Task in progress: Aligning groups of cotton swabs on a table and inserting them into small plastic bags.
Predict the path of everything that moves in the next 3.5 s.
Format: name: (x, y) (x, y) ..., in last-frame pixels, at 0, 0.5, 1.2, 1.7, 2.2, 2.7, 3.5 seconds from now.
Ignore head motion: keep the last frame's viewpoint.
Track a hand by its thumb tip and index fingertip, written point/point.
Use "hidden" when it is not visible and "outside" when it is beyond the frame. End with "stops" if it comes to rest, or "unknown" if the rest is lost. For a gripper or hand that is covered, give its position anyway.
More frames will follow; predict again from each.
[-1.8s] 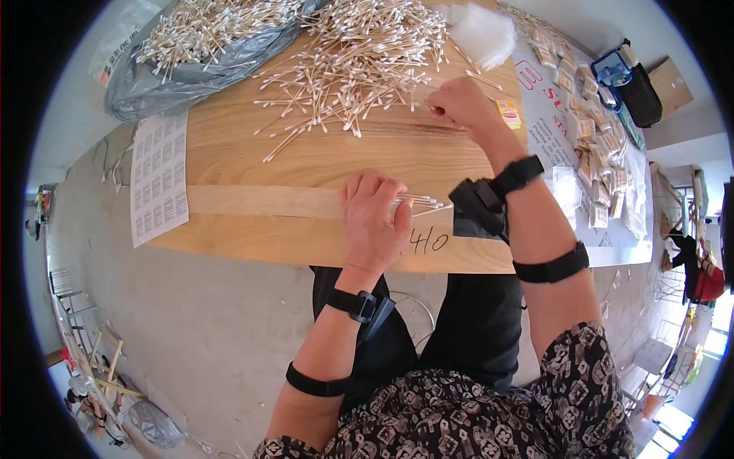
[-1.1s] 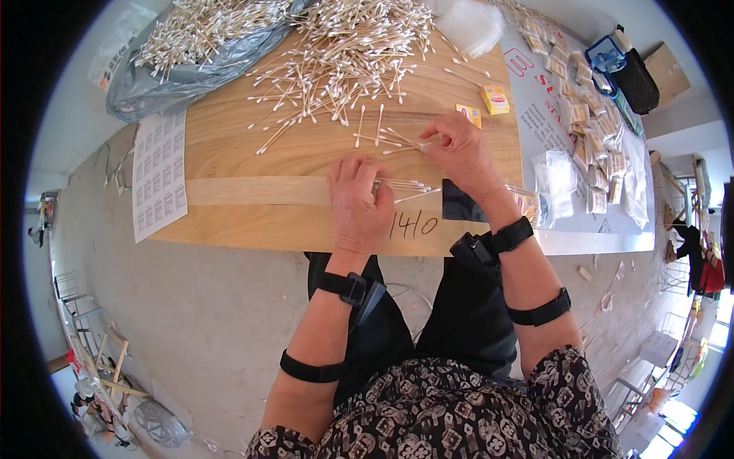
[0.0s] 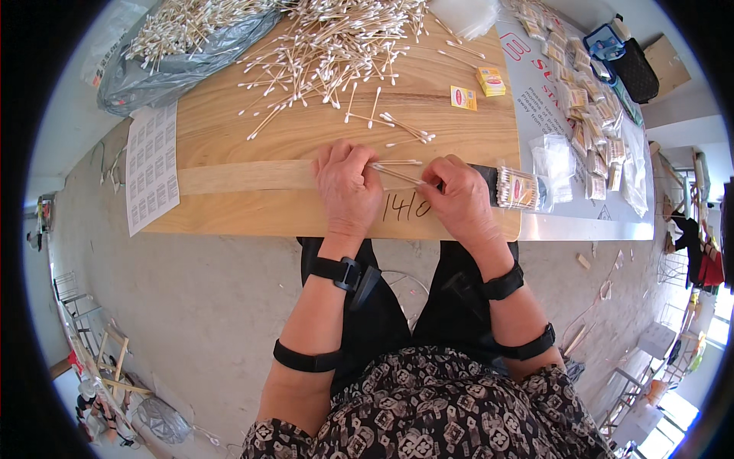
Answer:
right hand: (426, 187)/(433, 181) (419, 190)/(422, 183) (428, 131)/(433, 132) (433, 129)/(437, 132) (441, 128)/(442, 130) (428, 134)/(438, 126) (397, 130)/(401, 126)

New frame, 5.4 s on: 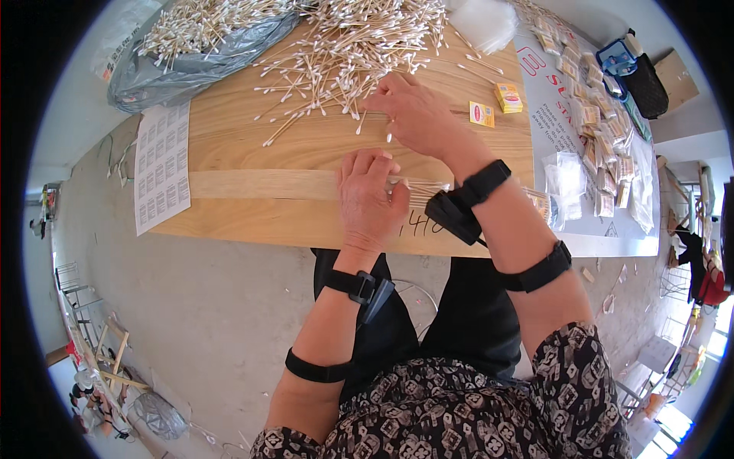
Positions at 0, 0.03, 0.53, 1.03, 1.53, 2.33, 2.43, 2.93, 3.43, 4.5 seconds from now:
bunch of cotton swabs: (419, 192) (417, 192) (419, 194) (417, 193) (427, 190) (431, 184) (424, 183) (431, 187) (438, 193) (433, 197)
left hand: (392, 184)/(393, 172) (393, 184)/(394, 172) (393, 185)/(394, 171) (390, 185)/(391, 167) (435, 212)/(422, 167) (435, 209)/(418, 160) (422, 191)/(401, 151) (400, 153)/(391, 133) (440, 211)/(429, 162) (440, 221)/(426, 170)
right hand: (390, 120)/(368, 102) (388, 121)/(367, 103) (406, 98)/(412, 94) (419, 130)/(422, 129) (440, 175)/(443, 172) (475, 175)/(468, 164) (480, 168)/(470, 154) (485, 155)/(463, 138) (489, 181)/(472, 160) (436, 225)/(446, 181)

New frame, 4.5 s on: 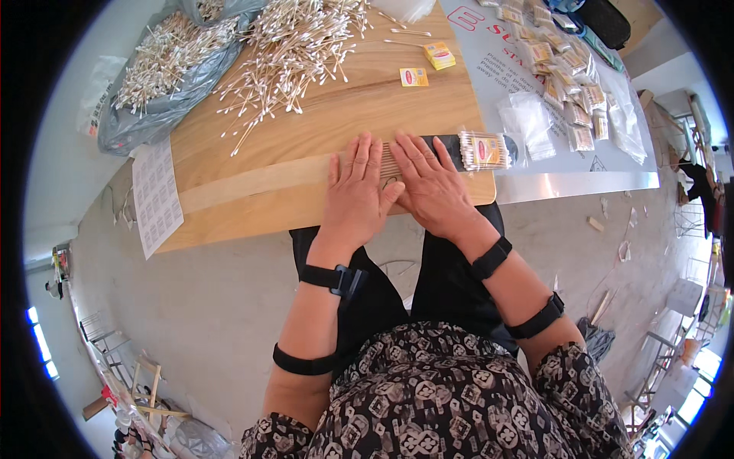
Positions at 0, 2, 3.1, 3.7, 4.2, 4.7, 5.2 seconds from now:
bunch of cotton swabs: (389, 164) (459, 154) hidden hidden hidden hidden hidden
small bag of cotton swabs with yellow label: (485, 150) (487, 151) (505, 148) (513, 148) stops
left hand: (399, 185)/(377, 142) (440, 132)/(430, 113) (448, 129)/(451, 132) (441, 127)/(450, 133) (441, 144)/(452, 149) (433, 140)/(448, 140) (440, 142)/(446, 143)
right hand: (399, 190)/(397, 147) (499, 130)/(484, 128) (484, 142)/(488, 136) (489, 140)/(486, 135) (491, 142)/(486, 136) (498, 137)/(490, 132) (491, 139)/(484, 132)

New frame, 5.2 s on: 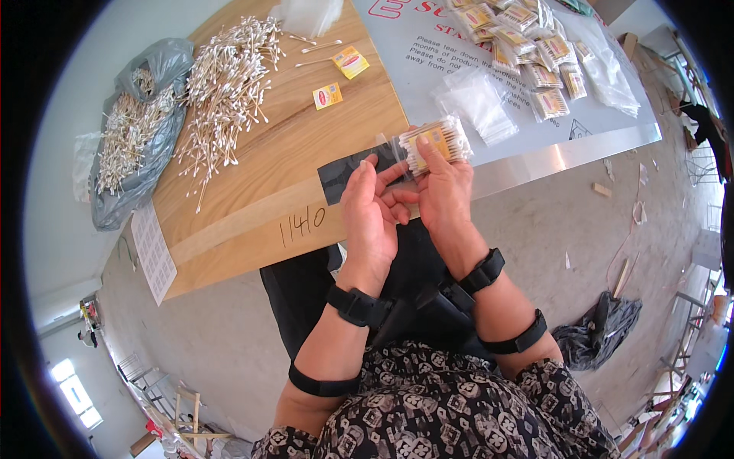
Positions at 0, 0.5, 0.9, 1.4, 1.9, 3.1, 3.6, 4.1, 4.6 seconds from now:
small bag of cotton swabs with yellow label: (434, 146) (435, 144) (491, 141) (441, 176) (343, 198) (342, 205) stops
left hand: (360, 159)/(379, 153) (360, 155)/(381, 141) (381, 166)/(387, 156) (409, 192)/(428, 174) (331, 210)/(325, 210) (337, 198)/(335, 198) (332, 202)/(333, 195) (322, 203)/(320, 199) (315, 209)/(313, 200)
right hand: (422, 137)/(418, 129) (421, 138)/(413, 132) (482, 127)/(482, 119) (438, 158)/(429, 154) (395, 192)/(393, 170) (347, 199)/(353, 194) (353, 199)/(348, 193) (355, 198)/(352, 194) (353, 191)/(352, 190)

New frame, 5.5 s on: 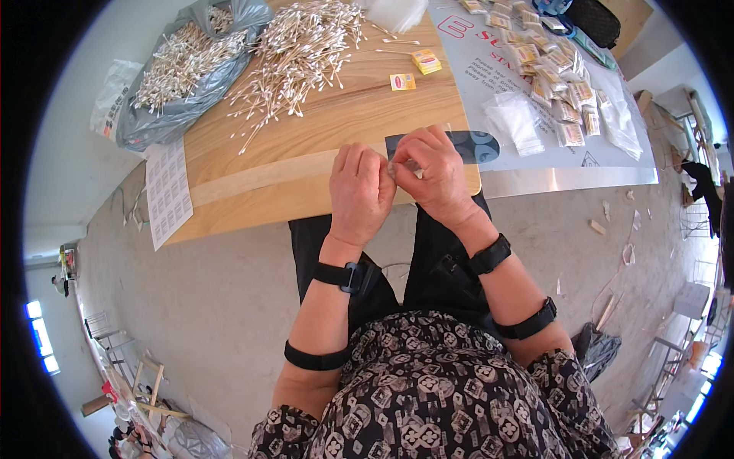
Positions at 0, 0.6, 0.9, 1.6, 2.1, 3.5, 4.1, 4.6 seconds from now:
small bag of cotton swabs with yellow label: (404, 172) (404, 172) (405, 172) (412, 173) (408, 158) (406, 183) (403, 206) (401, 170)
left hand: (382, 168)/(381, 165) (381, 171)/(381, 164) (395, 169)/(396, 167) (404, 165)/(407, 157) (364, 168)/(356, 182) (389, 219)/(380, 183) (425, 222)/(416, 191) (416, 210)/(407, 190)
right hand: (400, 166)/(404, 162) (425, 165)/(420, 154) (423, 160)/(421, 161) (416, 164)/(419, 163) (423, 176)/(424, 172) (419, 212)/(426, 213) (412, 215)/(415, 209) (415, 208)/(418, 208)

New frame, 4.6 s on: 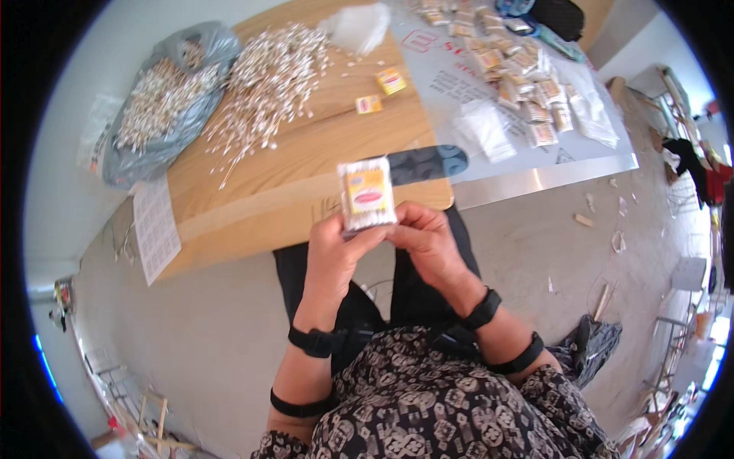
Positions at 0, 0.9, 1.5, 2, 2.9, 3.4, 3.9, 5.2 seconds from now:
small bag of cotton swabs with yellow label: (367, 195) (512, 88) (512, 88) hidden hidden hidden hidden hidden
empty clear plastic bag: hidden hidden (491, 125) (445, 160) (410, 163) (404, 166) (413, 184) (452, 170)
left hand: (386, 231)/(377, 213) (358, 188)/(350, 193) (356, 188)/(349, 192) (417, 163)/(425, 172) (414, 184)/(410, 188) (410, 185)/(410, 192) (401, 184)/(398, 186) (439, 144)/(448, 140)
right hand: (385, 230)/(388, 229) (521, 90)/(519, 96) (503, 110)/(505, 113) (476, 140)/(477, 146) (415, 178)/(421, 182) (418, 178)/(417, 187) (428, 181)/(429, 189) (464, 160)/(459, 166)

